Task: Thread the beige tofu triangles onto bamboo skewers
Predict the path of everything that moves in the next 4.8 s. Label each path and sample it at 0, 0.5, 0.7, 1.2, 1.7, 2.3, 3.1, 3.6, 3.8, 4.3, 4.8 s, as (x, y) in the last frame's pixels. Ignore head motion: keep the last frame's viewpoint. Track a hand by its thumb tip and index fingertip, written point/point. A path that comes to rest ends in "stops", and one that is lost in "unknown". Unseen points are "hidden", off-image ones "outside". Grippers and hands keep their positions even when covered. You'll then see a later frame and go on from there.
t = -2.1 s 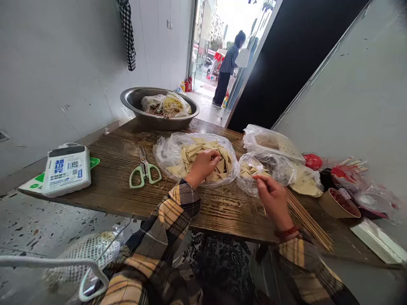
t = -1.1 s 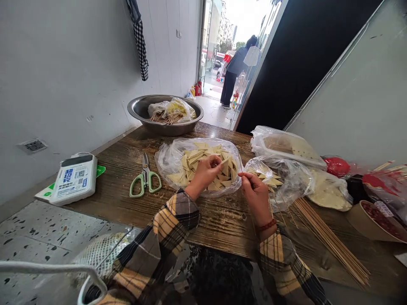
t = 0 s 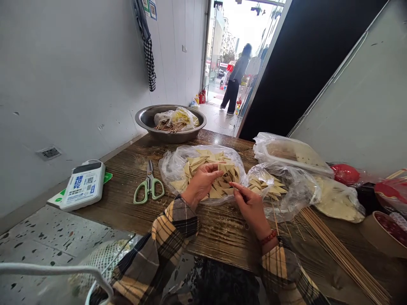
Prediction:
beige tofu triangle: (219, 173) (218, 163) (217, 164) (218, 166) (220, 168) (224, 172) (225, 171) (229, 173) (231, 174) (226, 169) (230, 173)
left hand: (227, 173)/(227, 166) (219, 163)/(218, 164) (219, 163)/(218, 164) (220, 164)/(220, 166) (221, 165)/(222, 166) (227, 169)/(227, 172) (224, 167)/(229, 171) (228, 170)/(229, 177) (229, 171)/(233, 178) (223, 166)/(227, 168) (230, 169)/(231, 174)

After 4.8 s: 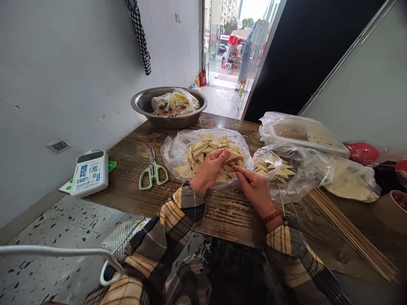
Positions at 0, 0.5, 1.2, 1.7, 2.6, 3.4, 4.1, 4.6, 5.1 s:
bamboo skewer: (234, 165) (249, 158) (247, 159) (250, 159) (233, 166) (235, 167) (230, 170) stops
beige tofu triangle: (233, 156) (246, 146) (244, 147) (247, 146) (221, 147) (228, 157) (226, 161) stops
beige tofu triangle: hidden hidden hidden (221, 148) (209, 144) (219, 146) stops
left hand: (232, 151)/(234, 157) (237, 175)/(239, 172) (233, 176)/(238, 177) (223, 148)/(226, 153) (217, 145)/(219, 142) (224, 146)/(231, 146) (213, 145)/(217, 142) (214, 145)/(218, 142) (217, 145)/(221, 143)
right hand: (238, 174)/(231, 168) (251, 166)/(245, 160) (250, 168)/(244, 162) (253, 169)/(246, 161) (240, 175)/(234, 169) (240, 176)/(233, 169) (237, 179)/(230, 172) stops

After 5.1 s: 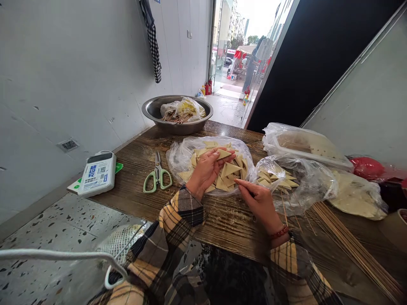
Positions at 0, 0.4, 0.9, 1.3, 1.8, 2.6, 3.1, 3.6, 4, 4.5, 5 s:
bamboo skewer: (235, 178) (235, 178) (236, 177) (235, 177) (235, 177) (236, 177) (234, 178) (239, 176) (252, 173) stops
beige tofu triangle: (231, 169) (231, 169) (232, 168) (231, 168) (232, 168) (233, 169) (231, 168) (236, 170) (251, 166) stops
beige tofu triangle: (223, 154) (226, 155) (229, 157) (228, 158) (230, 157) (232, 159) (229, 156) (236, 160) (249, 155) stops
left hand: (223, 153)/(226, 151) (226, 154)/(230, 153) (230, 156)/(233, 155) (227, 154)/(232, 154) (229, 154)/(235, 160) (233, 155)/(238, 161) (228, 154)/(237, 160) (235, 158)/(242, 163) (231, 159)/(233, 159) (234, 177)/(233, 177) (235, 176)/(233, 177)
right hand: (241, 187)/(234, 181) (240, 186)/(234, 179) (240, 186)/(234, 179) (239, 187)/(233, 180) (239, 187)/(233, 179) (238, 182)/(232, 179) (238, 183)/(232, 183) (239, 180)/(233, 179) (255, 177)/(249, 173) stops

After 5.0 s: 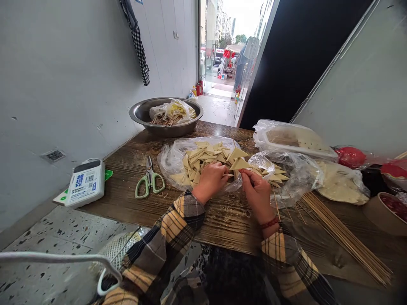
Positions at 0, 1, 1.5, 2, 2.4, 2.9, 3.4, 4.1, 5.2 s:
bamboo skewer: (242, 170) (236, 174) (228, 182) (228, 182) (228, 182) (228, 182) (229, 181) (228, 181) (231, 178)
beige tofu triangle: (240, 164) (234, 169) (227, 177) (227, 177) (227, 177) (227, 177) (227, 176) (227, 176) (229, 173)
beige tofu triangle: (238, 154) (229, 157) (219, 169) (219, 169) (220, 168) (220, 168) (220, 168) (221, 168) (222, 164)
beige tofu triangle: hidden (208, 150) (204, 151) (204, 150) (206, 149) (208, 151) (212, 152) (212, 152) (218, 155)
left hand: (227, 175)/(226, 176) (210, 151)/(213, 150) (203, 151)/(201, 148) (202, 150)/(201, 146) (202, 151)/(202, 143) (205, 152)/(203, 146) (209, 153)/(207, 148) (210, 151)/(215, 153) (215, 152)/(222, 153)
right hand: (243, 174)/(238, 172) (239, 180)/(234, 176) (231, 187)/(226, 185) (231, 186)/(226, 185) (231, 186)/(226, 184) (231, 186)/(226, 184) (231, 185)/(226, 183) (231, 185)/(226, 183) (233, 182)/(227, 180)

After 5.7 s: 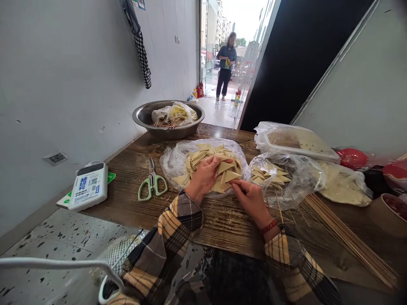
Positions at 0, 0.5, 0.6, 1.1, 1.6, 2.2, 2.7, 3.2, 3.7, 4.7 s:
bamboo skewer: (231, 181) (244, 180) (269, 184) (290, 186) (269, 185) hidden hidden hidden hidden hidden
beige tofu triangle: (230, 176) (241, 175) (265, 177) (286, 181) (263, 177) hidden hidden hidden hidden hidden
beige tofu triangle: (225, 167) (234, 163) (260, 163) (278, 171) (259, 171) hidden hidden hidden hidden hidden
beige tofu triangle: (221, 158) (228, 154) (254, 153) (270, 164) (256, 167) hidden hidden hidden hidden hidden
bamboo skewer: hidden hidden hidden hidden hidden hidden hidden (332, 207) (302, 192) (237, 161)
left hand: (221, 157)/(226, 159) (218, 149)/(225, 150) (216, 148)/(224, 150) (220, 153)/(226, 155) (219, 151)/(225, 155) (219, 152)/(225, 155) (218, 152)/(225, 155) (215, 151)/(221, 155) (205, 148)/(209, 150) (217, 187)/(217, 187)
right hand: (233, 184)/(227, 183) (250, 192)/(242, 183) (276, 196)/(265, 187) (293, 194)/(286, 191) (268, 188)/(264, 188) (312, 210)/(320, 195) (332, 206)/(326, 202) (332, 208)/(326, 203) unknown

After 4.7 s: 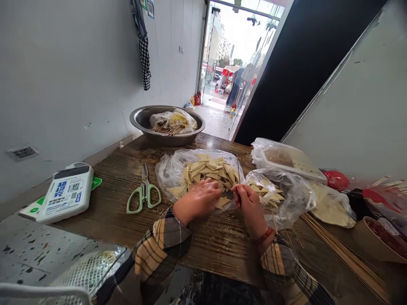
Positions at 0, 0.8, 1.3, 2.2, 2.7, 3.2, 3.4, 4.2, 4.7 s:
bamboo skewer: (239, 177) (241, 174) (226, 186) stops
beige tofu triangle: (222, 202) (221, 166) (220, 169) (219, 170) (221, 172) stops
left hand: (216, 202)/(216, 202) (224, 167)/(222, 165) (222, 168)/(220, 165) (218, 168)/(220, 166) (219, 169)/(222, 168) (219, 169)/(222, 169) (219, 169)/(222, 168) (219, 169)/(222, 169) (225, 170)/(225, 168)
right hand: (239, 186)/(232, 192) (243, 190)/(235, 179) (233, 195)/(225, 189) (232, 199)/(223, 189) (231, 199)/(223, 188) stops

